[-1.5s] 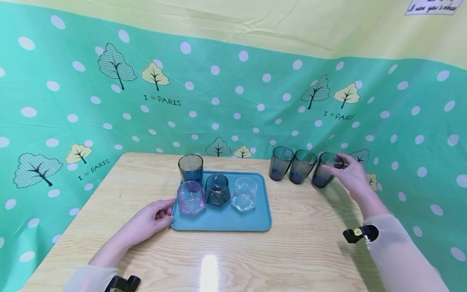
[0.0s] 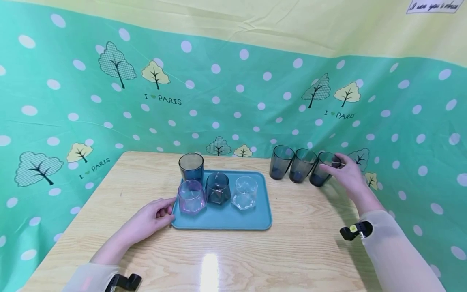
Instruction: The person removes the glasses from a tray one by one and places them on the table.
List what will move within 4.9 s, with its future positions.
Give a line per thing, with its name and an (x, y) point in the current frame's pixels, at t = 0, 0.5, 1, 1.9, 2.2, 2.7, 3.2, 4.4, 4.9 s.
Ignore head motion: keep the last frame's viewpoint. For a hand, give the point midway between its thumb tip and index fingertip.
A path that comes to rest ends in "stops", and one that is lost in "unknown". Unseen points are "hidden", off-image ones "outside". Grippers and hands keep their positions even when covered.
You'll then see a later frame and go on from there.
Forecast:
right hand: (329, 158) (329, 158) (331, 148) (286, 132) (265, 133) (234, 137) (209, 143) (189, 159) (188, 161)

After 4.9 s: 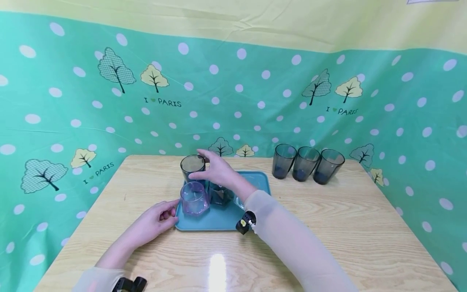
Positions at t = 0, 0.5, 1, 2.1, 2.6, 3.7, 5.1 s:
tall dark glass: (193, 170) (194, 170) (194, 170) (194, 170) (194, 170) (216, 148) (282, 146)
right hand: (189, 163) (189, 163) (188, 164) (189, 164) (189, 163) (214, 137) (288, 135)

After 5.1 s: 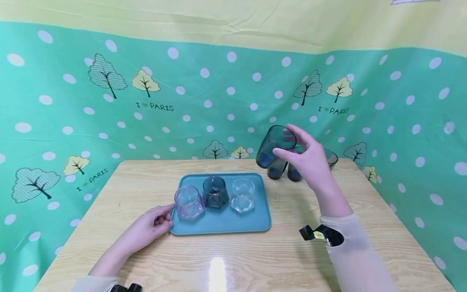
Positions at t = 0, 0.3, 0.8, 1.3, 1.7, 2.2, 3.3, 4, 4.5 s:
tall dark glass: (274, 147) (287, 151) (307, 158) (321, 165) (331, 168) (339, 171) (344, 169) stops
right hand: (279, 136) (294, 139) (314, 145) (330, 152) (341, 156) (349, 160) (355, 158) stops

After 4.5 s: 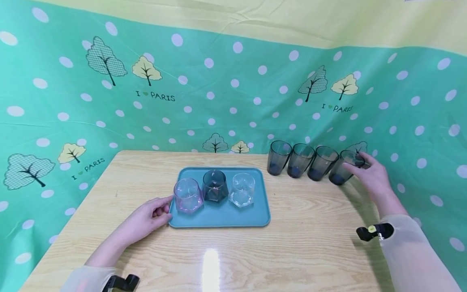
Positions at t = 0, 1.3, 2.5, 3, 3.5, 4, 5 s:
right hand: (354, 156) (354, 145) (310, 138) (286, 143) (266, 155) (253, 164) (239, 181)

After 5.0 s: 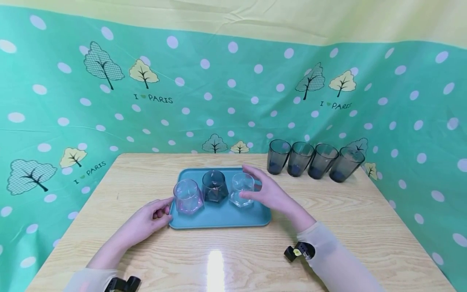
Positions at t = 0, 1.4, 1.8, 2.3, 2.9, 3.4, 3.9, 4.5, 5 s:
clear faceted glass: (242, 191) (242, 191) (243, 191) (242, 191) (243, 190) (248, 186) (260, 177) (276, 175) (280, 177)
right hand: (238, 180) (237, 184) (238, 184) (237, 184) (238, 185) (244, 178) (258, 171) (273, 169) (278, 170)

